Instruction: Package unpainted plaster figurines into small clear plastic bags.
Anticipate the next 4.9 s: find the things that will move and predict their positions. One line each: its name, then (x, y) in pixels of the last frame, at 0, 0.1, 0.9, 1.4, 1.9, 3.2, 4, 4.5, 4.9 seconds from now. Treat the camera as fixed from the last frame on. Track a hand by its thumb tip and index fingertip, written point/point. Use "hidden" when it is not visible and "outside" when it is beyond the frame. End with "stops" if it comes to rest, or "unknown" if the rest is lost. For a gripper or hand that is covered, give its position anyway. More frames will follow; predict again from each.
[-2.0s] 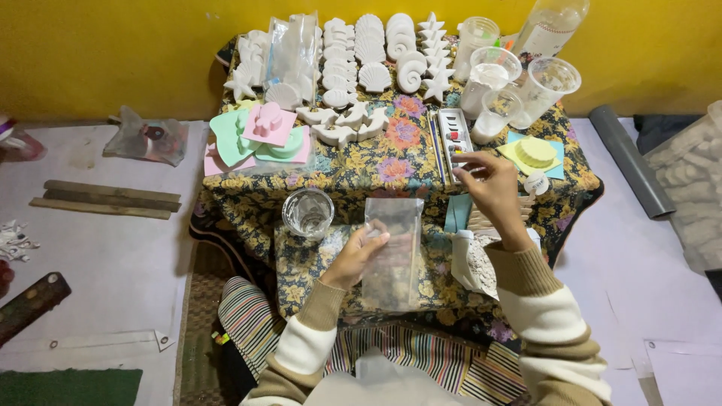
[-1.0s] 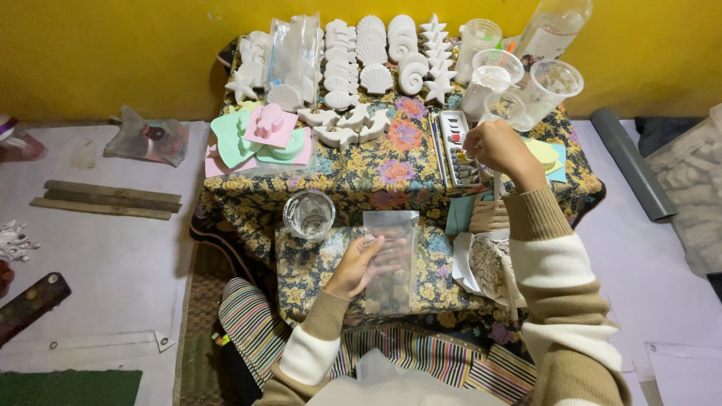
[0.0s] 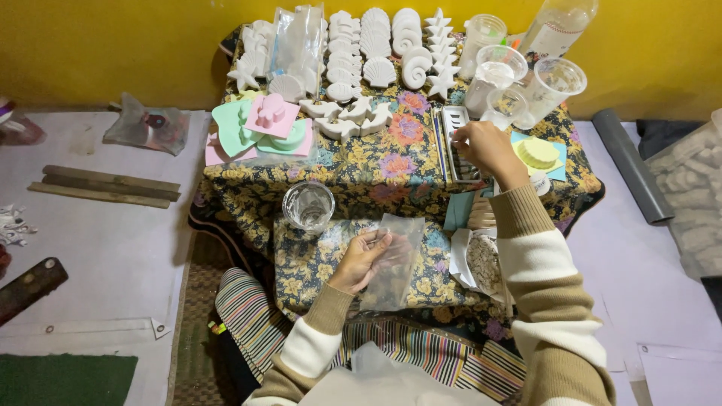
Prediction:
small clear plastic bag: (394, 262) (393, 261) (393, 261) (388, 266) (389, 267) (373, 262) stops
small paint tube: hidden hidden (425, 199) (411, 227) hidden (372, 314) (377, 309) (376, 308) (384, 304)
left hand: (391, 234)/(396, 236) (390, 234)/(394, 234) (394, 242)/(387, 243) (390, 242)/(384, 241) (385, 237)/(381, 237) (375, 279)/(381, 244) (372, 271)/(371, 243) (374, 271)/(375, 244) (375, 269)/(377, 242)
right hand: (459, 147)/(454, 144) (458, 147)/(454, 146) (425, 206)/(426, 193) (409, 234)/(409, 232) (409, 239)/(410, 235) (453, 138)/(458, 136) (468, 130)/(457, 132) (456, 134)/(451, 134) (457, 142)/(455, 144)

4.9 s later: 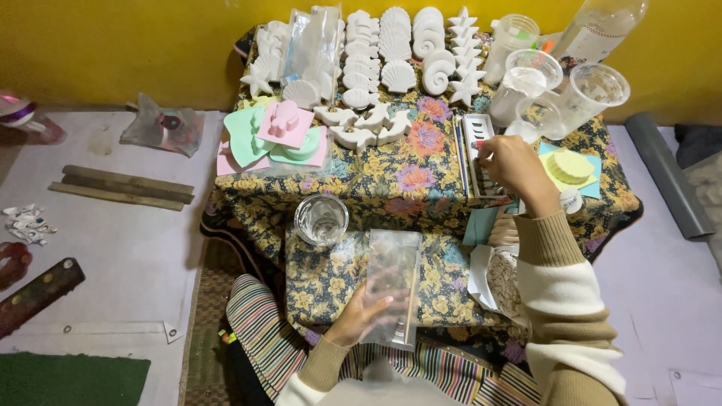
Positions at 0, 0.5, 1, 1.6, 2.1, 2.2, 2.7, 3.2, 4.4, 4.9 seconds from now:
left hand: (392, 299)/(394, 268) (378, 286)/(395, 266) (375, 288)/(390, 268) (376, 291)/(392, 270) (373, 290)/(387, 269) (372, 290)/(387, 269) (375, 292)/(390, 272) (375, 295)/(391, 275) (375, 294)/(391, 275) (371, 299)/(386, 285)
right hand: (483, 164)/(481, 165) (483, 114)/(476, 117) (487, 84)/(478, 78) (479, 89)/(476, 89) (475, 91)/(480, 80) (472, 93)/(481, 76) (478, 81)/(478, 74) (478, 69)/(482, 76) (493, 42)/(486, 43) (476, 42)/(485, 25)

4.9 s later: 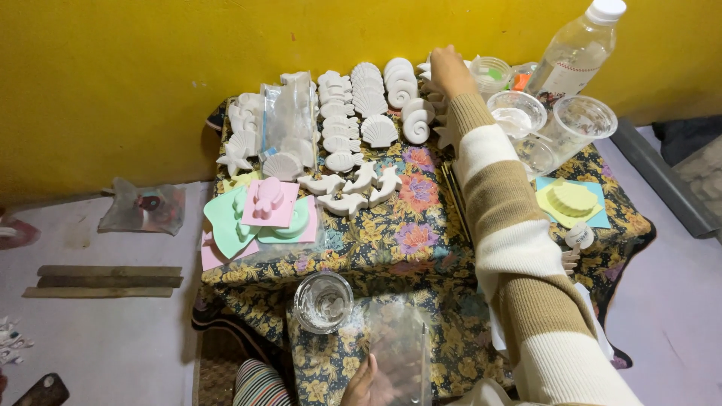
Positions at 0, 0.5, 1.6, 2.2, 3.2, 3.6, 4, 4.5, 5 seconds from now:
small clear plastic bag: (398, 352) (404, 358) (393, 352) (392, 365) (400, 383) (400, 378) (400, 380) (401, 377) (396, 370)
white plaster starfish: hidden (432, 78) (424, 284) (431, 330) (433, 354) (430, 352) (431, 357) (431, 360) (416, 355)
left hand: (371, 358)/(385, 339) (377, 357)/(395, 340) (368, 349)/(383, 324) (384, 344)/(380, 318) (410, 358)/(398, 330) (413, 356)/(402, 329) (413, 352)/(404, 325) (412, 344)/(405, 321) (399, 323)/(400, 315)
right hand: (430, 85)/(435, 69) (436, 74)/(439, 59) (420, 253)/(419, 254) (434, 322)/(430, 302) (432, 346)/(429, 321) (429, 340)/(425, 321) (428, 343)/(427, 326) (427, 352)/(426, 332) (418, 345)/(416, 327)

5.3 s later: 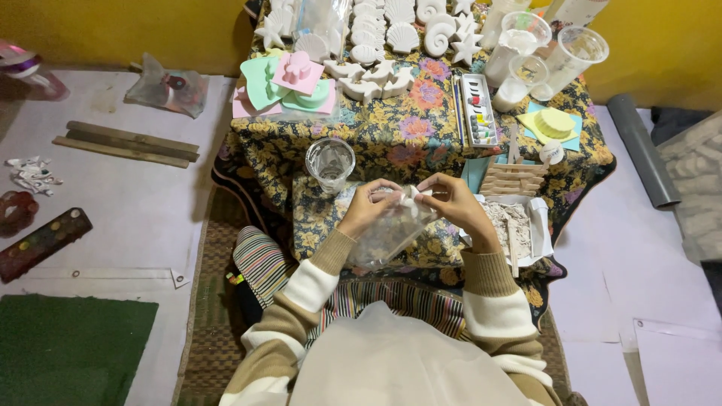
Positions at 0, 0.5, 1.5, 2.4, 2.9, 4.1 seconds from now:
small clear plastic bag: (390, 230) (390, 234) (383, 232) (377, 231) (376, 228) (379, 217)
white plaster starfish: (411, 200) (415, 196) (406, 200) (391, 208) stops
left hand: (404, 194)/(402, 184) (410, 196)/(411, 186) (408, 182)/(404, 183) (400, 175)/(397, 178) (398, 186)/(390, 175) (394, 192)/(387, 184)
right hand: (414, 201)/(415, 191) (415, 194)/(415, 188) (407, 190)/(404, 182) (390, 203)/(390, 195) (399, 191)/(396, 189) (391, 212)/(398, 208)

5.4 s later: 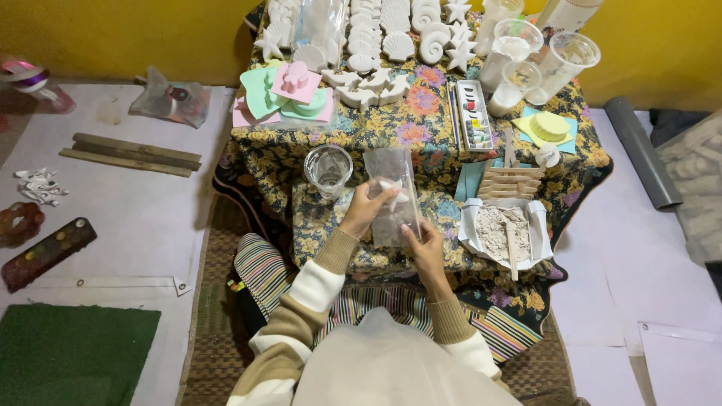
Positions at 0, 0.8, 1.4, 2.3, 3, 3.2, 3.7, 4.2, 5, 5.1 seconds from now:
small clear plastic bag: (393, 197) (404, 197) (409, 194) (415, 192) (412, 195) (418, 190) (408, 196) (407, 199) (408, 212) (410, 214)
white plaster starfish: (393, 195) (406, 207) (413, 207) (418, 211) (413, 216) (418, 209) (413, 220) (405, 225) (403, 241) (405, 243)
left hand: (403, 192)/(398, 187) (419, 186)/(416, 185) (428, 177)/(422, 176) (432, 173)/(426, 175) (422, 196)/(418, 197) (426, 192)/(423, 189) (416, 199)/(417, 199) (414, 202)/(415, 201) (406, 223)/(405, 213) (409, 228)/(409, 213)
right hand: (398, 229)/(401, 220) (422, 224)/(416, 223) (428, 221)/(421, 217) (431, 218)/(430, 219) (423, 228)/(430, 212) (423, 228)/(431, 207) (426, 225)/(433, 211) (411, 233)/(416, 220) (415, 225)/(415, 221) (415, 225)/(416, 225)

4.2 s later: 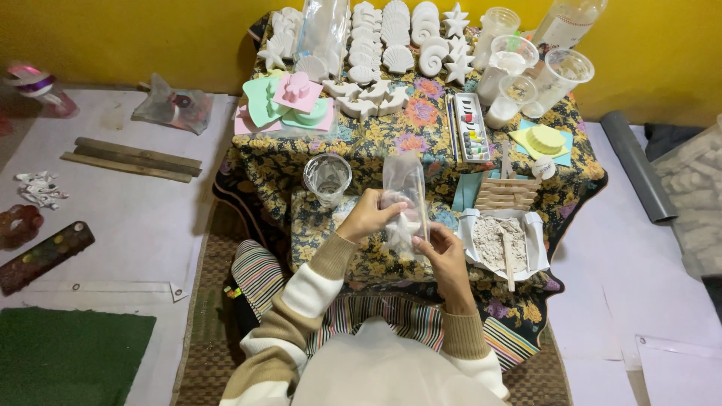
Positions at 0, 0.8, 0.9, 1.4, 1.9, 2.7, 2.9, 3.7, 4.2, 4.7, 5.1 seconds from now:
small clear plastic bag: (405, 205) (406, 218) (408, 220) (410, 219) (414, 216) (415, 217) (408, 222) (415, 217) (414, 229) (393, 235) (395, 230)
white plaster starfish: (403, 231) (401, 247) (403, 249) (405, 246) (406, 241) hidden hidden (410, 251) (395, 258) (378, 264) hidden
left hand: (412, 208)/(413, 207) (404, 230)/(403, 219) (407, 234)/(407, 219) (407, 223)/(407, 222) (398, 218)/(396, 214) (394, 214)/(400, 212) (395, 208)/(398, 209) (411, 240)/(410, 233) (392, 229)/(400, 230) (376, 235)/(384, 238) (372, 233)/(380, 231)
right hand: (409, 239)/(414, 226) (413, 231)/(413, 227) (413, 231)/(414, 231) (418, 224)/(421, 231) (420, 223)/(425, 236) (430, 217)/(429, 227) (425, 221)/(423, 230) (438, 212)/(437, 217) (426, 212)/(429, 211) (417, 212)/(431, 175) (426, 223)/(416, 210)

